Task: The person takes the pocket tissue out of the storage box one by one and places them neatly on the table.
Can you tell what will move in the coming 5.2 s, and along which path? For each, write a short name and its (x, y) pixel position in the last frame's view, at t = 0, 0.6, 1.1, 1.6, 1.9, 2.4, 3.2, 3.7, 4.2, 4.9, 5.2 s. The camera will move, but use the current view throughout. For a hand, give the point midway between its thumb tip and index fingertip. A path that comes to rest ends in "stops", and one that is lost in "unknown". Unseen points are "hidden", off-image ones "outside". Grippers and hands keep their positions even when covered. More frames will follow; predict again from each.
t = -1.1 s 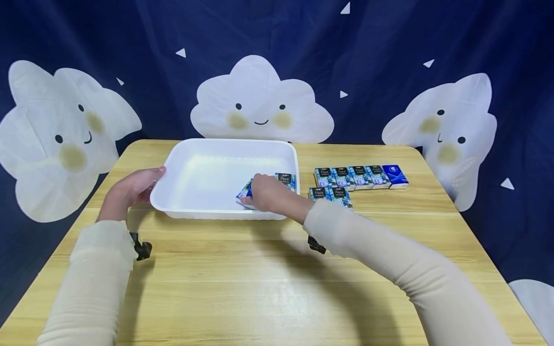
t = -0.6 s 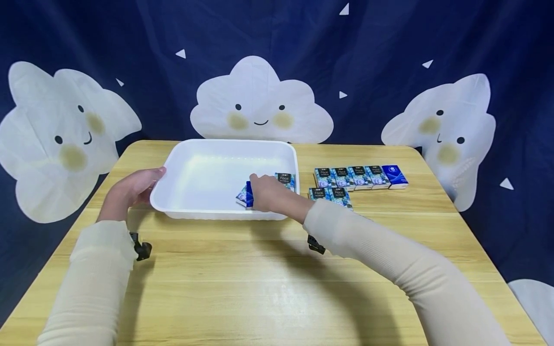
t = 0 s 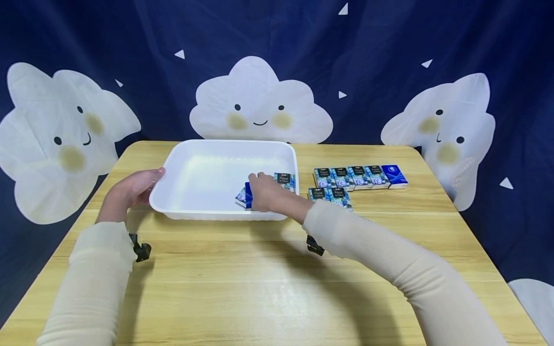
dark blue tissue pack: (253, 195) (256, 184) (279, 169) (316, 165) (331, 171) (355, 185) (358, 197) stops
right hand: (250, 193) (252, 184) (274, 170) (311, 166) (329, 170) (353, 184) (358, 196) stops

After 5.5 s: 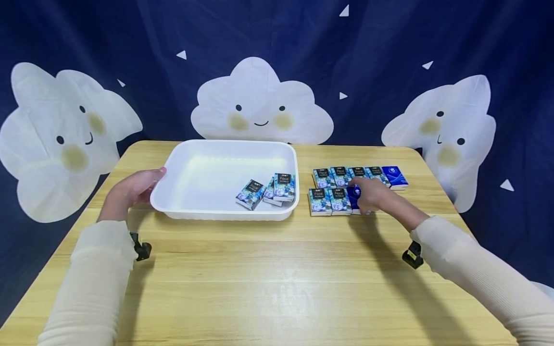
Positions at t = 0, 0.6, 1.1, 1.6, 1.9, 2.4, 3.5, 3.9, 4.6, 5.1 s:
right hand: (356, 198) (344, 186) (331, 175) (315, 173) (302, 173) (284, 175) (275, 192) stops

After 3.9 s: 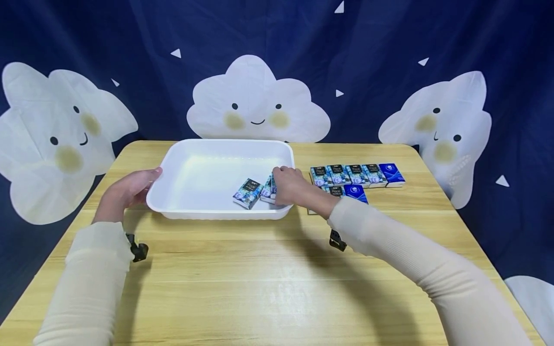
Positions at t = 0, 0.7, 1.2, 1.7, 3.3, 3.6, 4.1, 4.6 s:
floral blue tissue pack with black label: (280, 185) (279, 185) (279, 185) (279, 183) (313, 171) (328, 173) (350, 175) (367, 183)
right hand: (274, 189) (275, 188) (275, 188) (276, 186) (311, 174) (325, 172) (348, 175) (368, 182)

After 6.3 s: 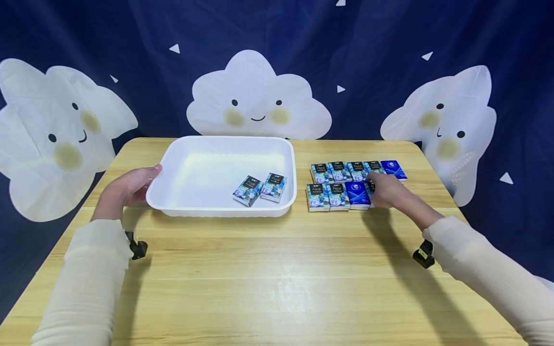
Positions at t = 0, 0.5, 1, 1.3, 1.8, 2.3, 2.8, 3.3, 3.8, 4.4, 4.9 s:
right hand: (371, 189) (370, 187) (370, 187) (370, 187) (369, 186) (369, 187) (368, 181) (336, 173) (306, 172) (272, 174) (251, 190)

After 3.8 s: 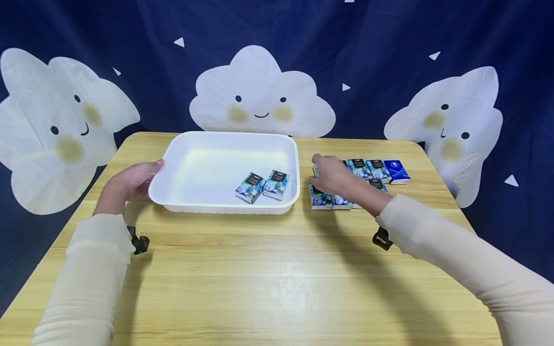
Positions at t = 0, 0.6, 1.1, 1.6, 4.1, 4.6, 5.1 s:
floral blue tissue pack with black label: (251, 187) (251, 187) (251, 187) (249, 186) (260, 174) (291, 161) (333, 159)
right hand: (310, 170) (276, 172) (254, 187) (247, 191) (259, 173) (293, 160) (336, 155)

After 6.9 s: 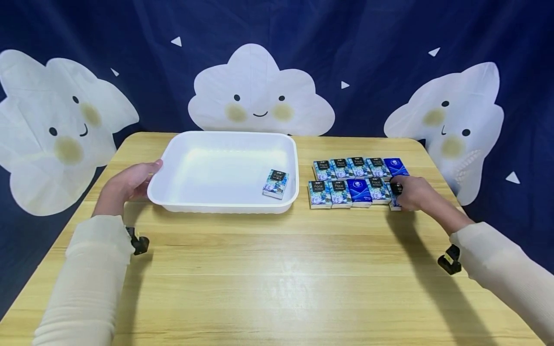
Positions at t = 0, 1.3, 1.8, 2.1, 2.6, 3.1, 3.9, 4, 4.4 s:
right hand: (399, 192) (399, 188) (398, 187) (397, 185) (360, 171) (319, 160) (273, 176) (272, 178) (267, 187)

